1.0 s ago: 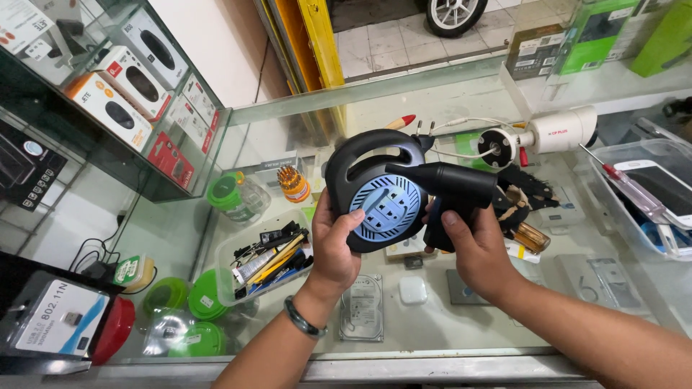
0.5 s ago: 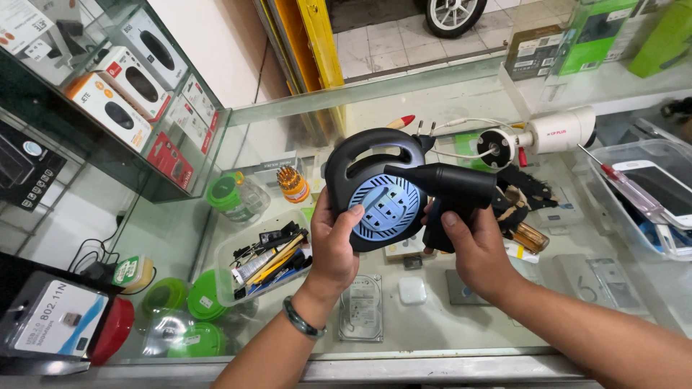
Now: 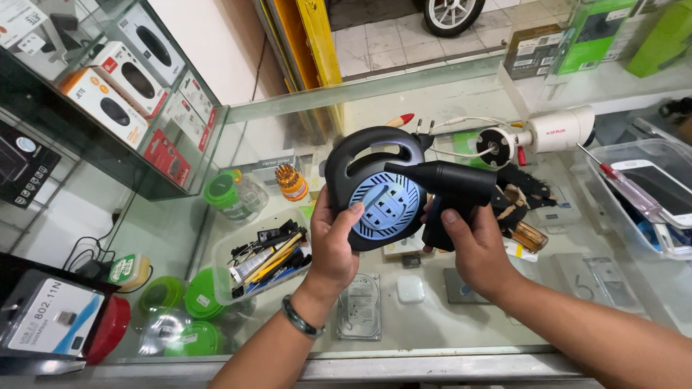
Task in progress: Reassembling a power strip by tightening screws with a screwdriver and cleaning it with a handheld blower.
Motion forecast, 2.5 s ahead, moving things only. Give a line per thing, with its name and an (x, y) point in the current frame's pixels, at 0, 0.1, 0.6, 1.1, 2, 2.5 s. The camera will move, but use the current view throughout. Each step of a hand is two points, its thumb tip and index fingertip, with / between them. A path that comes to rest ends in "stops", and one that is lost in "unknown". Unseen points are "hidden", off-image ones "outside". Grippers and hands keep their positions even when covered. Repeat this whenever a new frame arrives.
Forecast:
black and blue round power strip reel: (375, 189) (375, 188) (378, 196) (386, 200) stops
black handheld blower: (454, 189) (454, 188) (454, 183) (433, 242) (455, 231) (461, 216)
left hand: (358, 205)/(346, 172) (357, 205)/(347, 173) (363, 208)/(366, 172) (378, 239)/(383, 195) (400, 262)/(394, 212) (404, 256)/(388, 194)
right hand: (448, 214)/(439, 197) (448, 214)/(439, 197) (438, 211)/(437, 196) (411, 244)/(418, 225) (410, 244)/(426, 212) (414, 233)/(425, 215)

